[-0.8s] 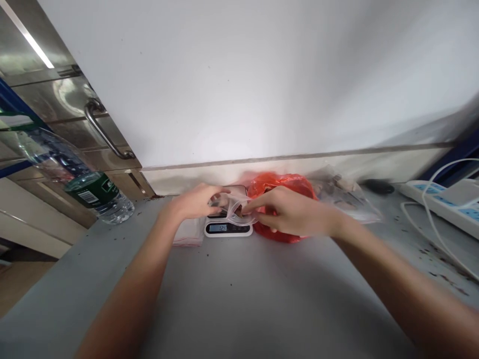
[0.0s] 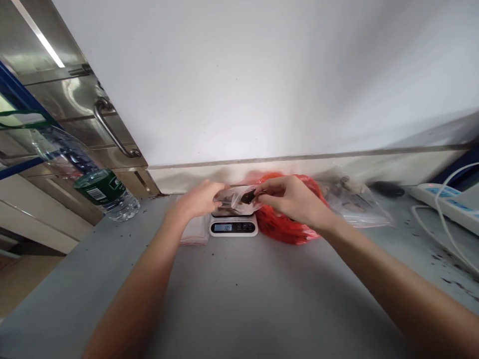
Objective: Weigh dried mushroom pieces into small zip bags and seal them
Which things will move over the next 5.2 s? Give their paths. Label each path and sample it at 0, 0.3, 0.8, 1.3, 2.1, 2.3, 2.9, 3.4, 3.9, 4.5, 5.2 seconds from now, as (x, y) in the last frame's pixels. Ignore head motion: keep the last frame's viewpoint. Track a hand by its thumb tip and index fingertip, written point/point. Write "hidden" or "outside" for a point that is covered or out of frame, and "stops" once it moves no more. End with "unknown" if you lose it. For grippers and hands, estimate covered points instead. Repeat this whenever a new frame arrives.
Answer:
dark dried mushroom piece: (249, 197) (260, 203) (275, 198) (284, 182) hidden hidden hidden hidden hidden hidden hidden
brown and tan dried mushroom piece: hidden hidden hidden hidden hidden hidden (279, 197) (250, 204) (241, 211) stops
right hand: (261, 199)/(254, 205) (273, 203)/(271, 207) (286, 200)/(286, 202) (293, 184)/(293, 185) (291, 198)/(288, 192) (292, 210)/(289, 210) (288, 206)/(284, 210) (254, 199)/(257, 200) (260, 187)/(261, 198) (268, 185)/(279, 196) (268, 188)/(278, 199)

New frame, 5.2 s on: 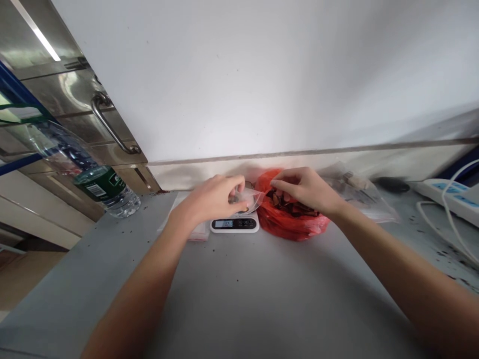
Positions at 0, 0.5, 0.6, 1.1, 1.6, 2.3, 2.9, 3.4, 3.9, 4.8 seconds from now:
clear zip bag: (243, 199) (238, 200) (238, 200) (238, 200) (233, 198) (239, 200) (240, 200) (245, 202) (236, 190) (249, 237)
brown and tan dried mushroom piece: (244, 209) (244, 209) (244, 209) (244, 209) (242, 210) (278, 191) hidden hidden hidden hidden
small dried mushroom piece: hidden hidden hidden hidden hidden hidden (287, 190) (270, 196) hidden hidden
left hand: (248, 200)/(237, 199) (238, 183)/(238, 187) (237, 181)/(238, 185) (224, 178)/(229, 181) (229, 189)/(233, 186) (223, 187)/(229, 186) (225, 187)/(230, 185) (246, 213)/(239, 196) (224, 177)/(227, 170) (242, 203)/(218, 202)
right hand: (271, 183)/(280, 195) (262, 208)/(258, 214) (264, 204)/(260, 211) (263, 201)/(262, 210) (239, 210)/(239, 213) (284, 188)/(286, 198) (294, 192)/(306, 201) (273, 201)/(271, 201) (260, 208)/(248, 201) (282, 205)/(289, 215)

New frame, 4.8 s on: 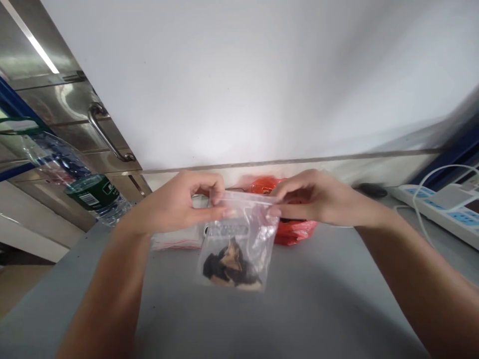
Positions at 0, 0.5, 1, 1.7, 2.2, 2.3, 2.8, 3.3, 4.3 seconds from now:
clear zip bag: (238, 242) (232, 198) (240, 188) (241, 197) (238, 196) (239, 196) (247, 209) (254, 213) (260, 215)
left hand: (232, 210)/(210, 210) (235, 171)/(222, 167) (229, 162)/(221, 163) (231, 165)/(226, 175) (229, 167)/(225, 174) (230, 169)/(226, 177) (239, 178)/(236, 191) (244, 186)/(241, 200) (250, 191)/(251, 198)
right hand: (268, 213)/(275, 222) (262, 194)/(277, 195) (266, 185)/(281, 192) (265, 191)/(268, 187) (266, 191)/(277, 191) (267, 189)/(281, 189) (269, 198)/(281, 201) (266, 202)/(284, 207) (265, 201)/(278, 209)

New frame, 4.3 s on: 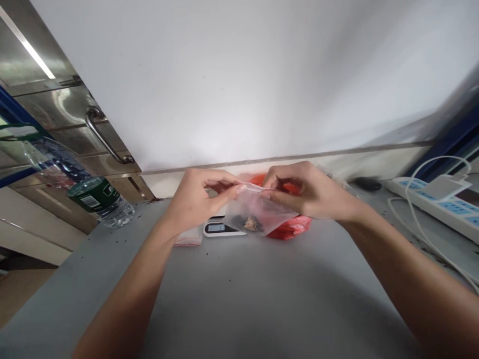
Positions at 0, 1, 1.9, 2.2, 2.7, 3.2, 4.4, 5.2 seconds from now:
clear zip bag: (254, 210) (267, 223) (253, 208) (246, 206) (250, 216) (341, 156) (330, 191) (330, 191)
left hand: (245, 188)/(246, 195) (252, 193)/(256, 204) (238, 180)/(236, 192) (235, 176)/(234, 187) (260, 188)/(263, 197) (255, 180)/(255, 186) (268, 214)/(269, 221) (198, 237)/(184, 228)
right hand: (259, 197)/(272, 204) (260, 196)/(263, 204) (262, 191)/(272, 197) (262, 197)/(281, 202) unknown

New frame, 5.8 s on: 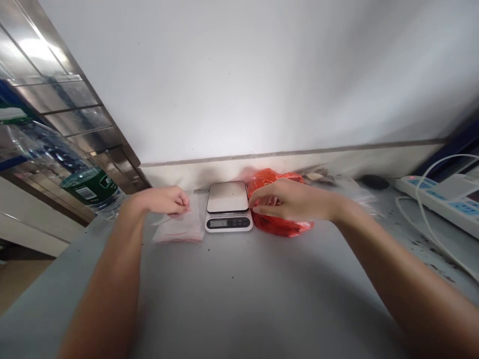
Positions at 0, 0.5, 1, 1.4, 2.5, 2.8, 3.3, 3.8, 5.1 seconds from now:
clear zip bag: (178, 210) (223, 181) (244, 200) (244, 205) (254, 195) (256, 196) (251, 190) (249, 186) (252, 190)
left hand: (191, 218)/(181, 217) (235, 177)/(233, 183) (264, 184)/(258, 187) (263, 189)/(258, 195) (257, 181)/(251, 180) (273, 229)/(264, 165) (269, 214)/(256, 167) (268, 200)/(253, 173) (269, 205)/(262, 178)
right hand: (253, 208)/(254, 218) (237, 202)/(237, 202) (253, 198)/(256, 206) (253, 198)/(265, 205) (264, 199)/(257, 203) (257, 199)/(260, 201) (263, 198)/(256, 195) (272, 174)/(276, 183) (285, 210)/(290, 213)

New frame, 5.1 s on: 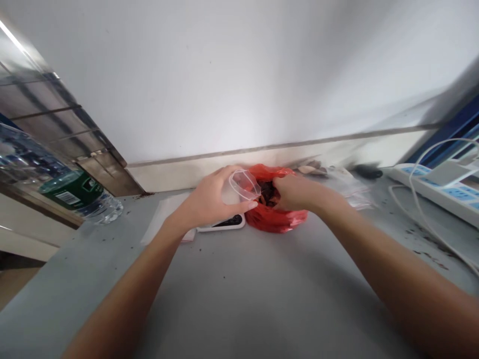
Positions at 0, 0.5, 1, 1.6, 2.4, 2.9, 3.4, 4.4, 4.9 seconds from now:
clear zip bag: (240, 187) (239, 189) (238, 187) (240, 189) (241, 190) (247, 193) (244, 194) (236, 198) (242, 201)
red plastic bag of dried mushrooms: (275, 202) (277, 200) (280, 199) (279, 200) (276, 200) (283, 196) (282, 198) stops
left hand: (257, 202)/(250, 175) (257, 201)/(250, 181) (256, 200)/(246, 174) (256, 202)/(247, 178) (256, 204)/(247, 176) (266, 206)/(256, 183) unknown
right hand: (277, 206)/(281, 209) (277, 196)/(280, 182) (311, 177)/(309, 185) (279, 205)/(276, 199) (283, 194)/(273, 193) (280, 174)/(276, 173) (276, 196)/(272, 196) (288, 201)/(275, 201) (293, 193)/(278, 200)

